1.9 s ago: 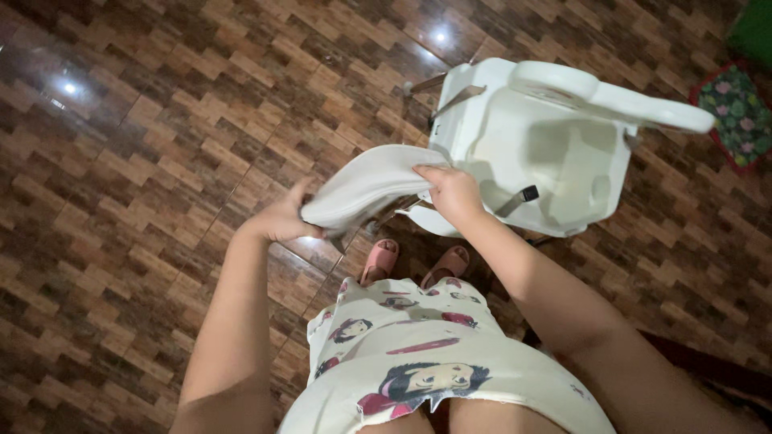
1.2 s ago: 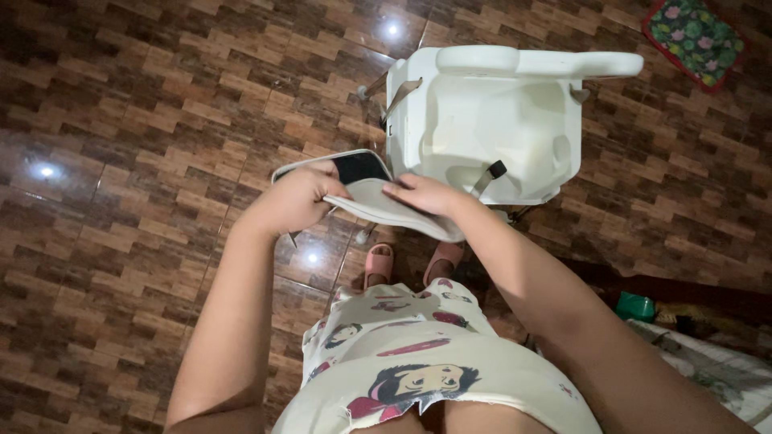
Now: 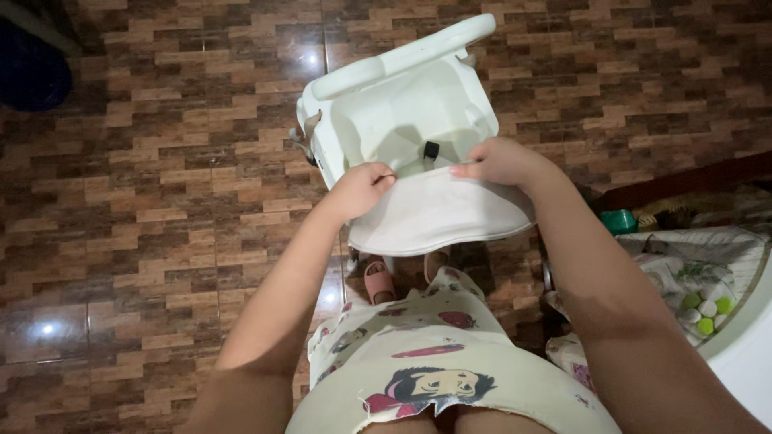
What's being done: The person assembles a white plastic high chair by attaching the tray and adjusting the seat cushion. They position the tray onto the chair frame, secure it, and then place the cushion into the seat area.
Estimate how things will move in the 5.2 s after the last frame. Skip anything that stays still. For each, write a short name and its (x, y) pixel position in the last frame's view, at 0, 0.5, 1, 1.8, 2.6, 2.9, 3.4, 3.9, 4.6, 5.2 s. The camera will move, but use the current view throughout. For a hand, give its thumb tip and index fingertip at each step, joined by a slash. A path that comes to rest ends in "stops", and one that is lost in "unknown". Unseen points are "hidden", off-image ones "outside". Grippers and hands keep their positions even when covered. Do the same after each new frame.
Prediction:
grey padded seat cushion: (440, 211) (478, 184) (474, 177) (440, 169) (437, 175) (432, 186) (420, 193) (428, 207) (440, 221) (430, 135)
white plastic high chair: (398, 121) (414, 108) (414, 101) (410, 96) (411, 85) stops
left hand: (394, 179)/(391, 178) (364, 88)/(333, 41) (473, 144)/(457, 133) (426, 141)/(419, 155) (425, 146)/(415, 160) (420, 163)/(412, 178) (406, 170)/(398, 186) (420, 181)/(412, 191) (422, 183)/(419, 194) (302, 88)/(335, 100)
right hand: (454, 176)/(474, 179) (492, 135)/(503, 143) (472, 137)/(477, 145) (455, 92)/(454, 57) (509, 77)/(520, 71) (408, 128)/(394, 127) (457, 165)/(457, 162) (510, 43)/(534, 16) (467, 189)/(467, 195) (509, 17)/(500, 39)

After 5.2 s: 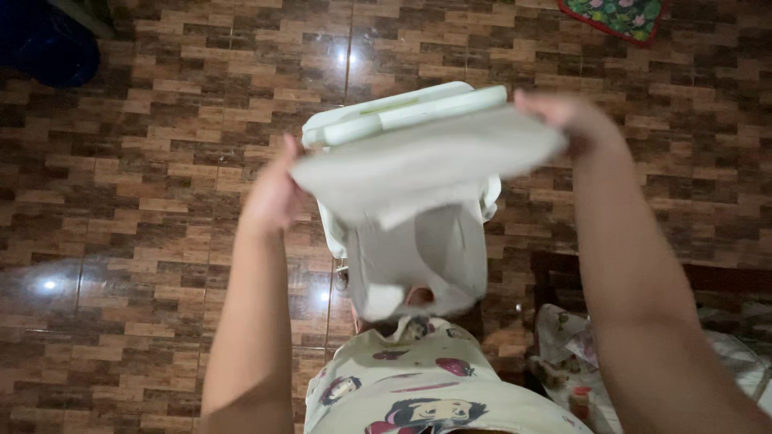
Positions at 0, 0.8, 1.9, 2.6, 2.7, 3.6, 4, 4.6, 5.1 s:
grey padded seat cushion: (416, 199) (405, 140) (405, 163) (402, 168) (405, 167) (402, 180) (387, 178) (395, 177) (395, 177)
left hand: (288, 139)/(323, 151) (327, 109)/(293, 100) (366, 261)/(362, 243) (396, 194)/(375, 172) (392, 202)/(368, 181) (349, 212)/(351, 201) (345, 219)/(344, 214) stops
right hand: (514, 92)/(505, 109) (472, 75)/(481, 49) (476, 228)/(481, 227) (418, 190)/(433, 165) (425, 210)/(437, 188) (356, 206)/(361, 183) (376, 253)/(374, 244) (489, 249)/(500, 234) (459, 274)/(459, 262)

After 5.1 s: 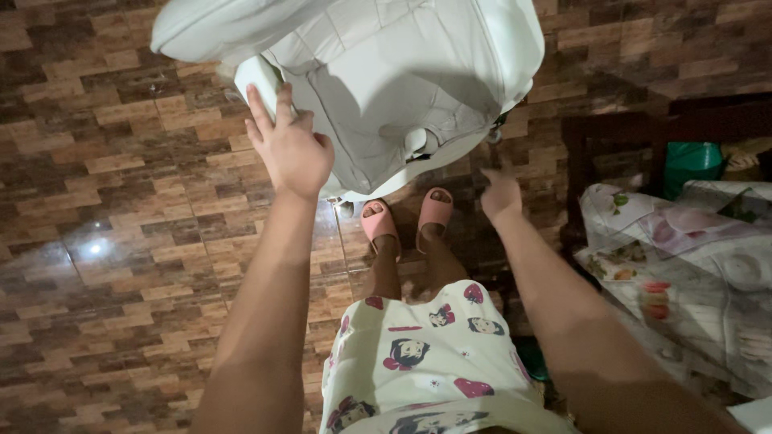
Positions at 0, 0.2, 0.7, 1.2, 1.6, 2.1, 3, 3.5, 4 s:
white plastic feeding tray: hidden hidden outside outside outside outside outside (751, 305) (486, 248)
left hand: (318, 140)/(314, 124) (314, 137)/(314, 116) (484, 162)/(486, 123) (678, 198)/(677, 171) outside (686, 410)/(661, 362) (726, 330)/(684, 280) (666, 281)/(627, 182) (317, 249)/(280, 161)
right hand: (485, 174)/(484, 157) (477, 170)/(483, 175) (521, 121)/(463, 101) outside/(687, 150) outside outside outside outside outside/(738, 184)

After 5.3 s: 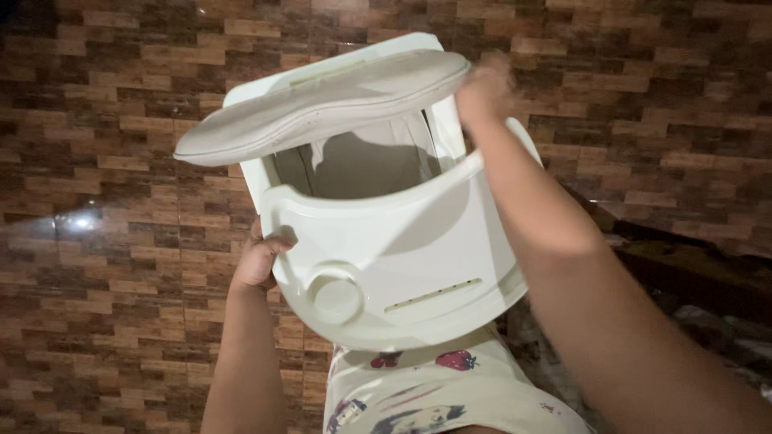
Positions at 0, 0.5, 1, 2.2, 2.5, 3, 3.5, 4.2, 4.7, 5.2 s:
grey padded seat cushion: (344, 127) (344, 127) (344, 127) (344, 127) (344, 127) (321, 128) (338, 128) (320, 136) stops
white plastic high chair: (350, 139) (350, 139) (350, 139) (350, 139) (350, 139) (344, 103) (344, 102) (340, 139) stops
white plastic feeding tray: (398, 259) (397, 248) (408, 257) (411, 212) (419, 218) (393, 210) (385, 223) (409, 244) (363, 272) (359, 268)
left hand: (287, 246)/(277, 208) (289, 233)/(279, 195) (298, 238)/(287, 197) (291, 225)/(278, 190) (292, 222)/(280, 186) (278, 207)/(268, 169) (273, 211)/(266, 170) (278, 223)/(274, 175) (213, 259)/(211, 226) (216, 267)/(206, 237)
right hand: (472, 72)/(490, 62) (413, 72)/(440, 39) (488, 32)/(488, 14) (377, 37)/(374, 22) outside (330, 161)/(301, 108) (396, 85)/(406, 79) (506, 115)/(496, 119) (440, 133)/(440, 117) (433, 139)/(444, 129)

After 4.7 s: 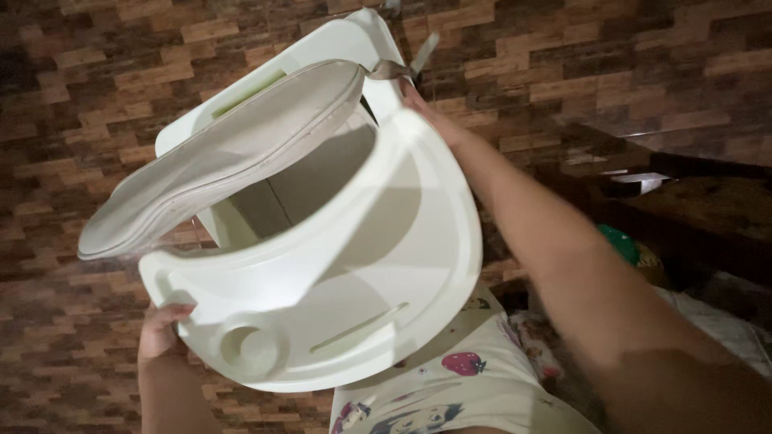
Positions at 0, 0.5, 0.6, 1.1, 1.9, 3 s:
white plastic feeding tray: (344, 289) (343, 282) (344, 282) (350, 262) (376, 317) (365, 276)
left hand: (186, 311)/(185, 272) (195, 314)/(186, 281) (196, 312)/(191, 279) (212, 306)/(202, 261) (235, 303)/(245, 295) (235, 266)/(245, 266)
right hand: (395, 124)/(399, 100) (390, 132)/(405, 113) (428, 152)/(444, 140) (410, 73)/(406, 89) (479, 230)/(484, 228) (468, 182)/(466, 185)

